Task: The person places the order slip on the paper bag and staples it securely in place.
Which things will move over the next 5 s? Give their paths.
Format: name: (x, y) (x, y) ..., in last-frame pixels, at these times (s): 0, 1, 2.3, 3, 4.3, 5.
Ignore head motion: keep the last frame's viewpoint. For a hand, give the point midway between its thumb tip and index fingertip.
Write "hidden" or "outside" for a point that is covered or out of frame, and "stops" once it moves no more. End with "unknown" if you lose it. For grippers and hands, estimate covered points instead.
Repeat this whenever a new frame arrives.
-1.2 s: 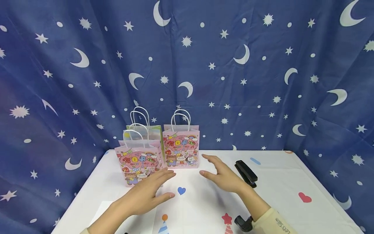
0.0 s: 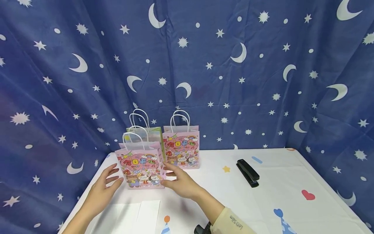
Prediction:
pink cartoon paper bag: (141, 169) (144, 170) (181, 180) (195, 187) stops
left hand: (120, 170) (125, 169) (161, 178) (176, 185) (184, 168) (186, 170)
right hand: (162, 171) (163, 171) (204, 174) (216, 175) (210, 167) (209, 170)

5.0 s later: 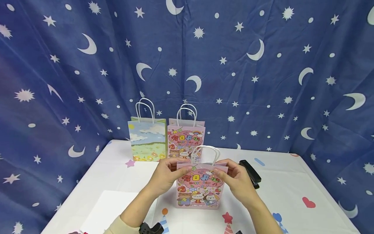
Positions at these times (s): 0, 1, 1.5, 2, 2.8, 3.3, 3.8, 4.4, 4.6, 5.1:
white order slip: (148, 213) (148, 213) (148, 213) (148, 213) (148, 213) (148, 213) (148, 210) (151, 209) (154, 207) (163, 200)
left hand: (191, 166) (188, 168) (188, 168) (183, 166) (152, 194) (143, 200) (143, 198) (150, 194) (151, 194) (155, 189)

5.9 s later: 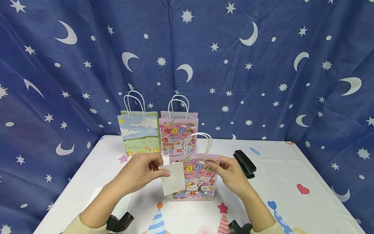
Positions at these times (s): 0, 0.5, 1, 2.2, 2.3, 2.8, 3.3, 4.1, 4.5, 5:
white order slip: (172, 178) (181, 174) (190, 173) (195, 171) stops
left hand: (164, 174) (173, 163) (184, 161) (190, 161) stops

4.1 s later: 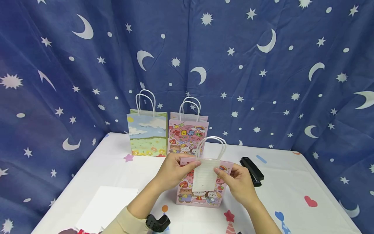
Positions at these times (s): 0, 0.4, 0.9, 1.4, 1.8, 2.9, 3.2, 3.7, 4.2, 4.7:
black stapler: (252, 170) (252, 170) (252, 170) (252, 170) (252, 172) (250, 164) (260, 155) (261, 161) (226, 161) (217, 155)
right hand: (214, 169) (215, 169) (220, 168) (248, 153) (257, 163) (253, 163) (259, 155) (251, 161) (217, 160) (218, 153)

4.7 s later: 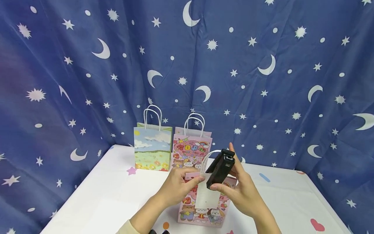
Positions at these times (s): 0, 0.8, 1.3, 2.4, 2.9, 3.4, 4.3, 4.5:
left hand: (203, 179) (204, 177) (204, 176) (210, 182) (211, 180) (211, 181) (210, 181) (205, 178)
right hand: (221, 166) (212, 175) stops

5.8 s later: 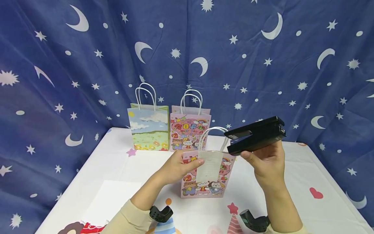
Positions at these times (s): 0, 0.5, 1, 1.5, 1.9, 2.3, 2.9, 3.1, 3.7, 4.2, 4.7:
black stapler: (255, 136) (260, 128) (249, 134) (250, 140) (251, 148) (254, 155) (256, 162) stops
left hand: (204, 160) (203, 160) (202, 157) (202, 157) (202, 157) (202, 157) (199, 162) (196, 166) (190, 175) (184, 180) (184, 180)
right hand: (247, 139) (253, 130) (247, 132) (247, 137) (249, 143) (254, 151) (256, 158) (257, 159) (246, 149) (217, 175) (215, 180)

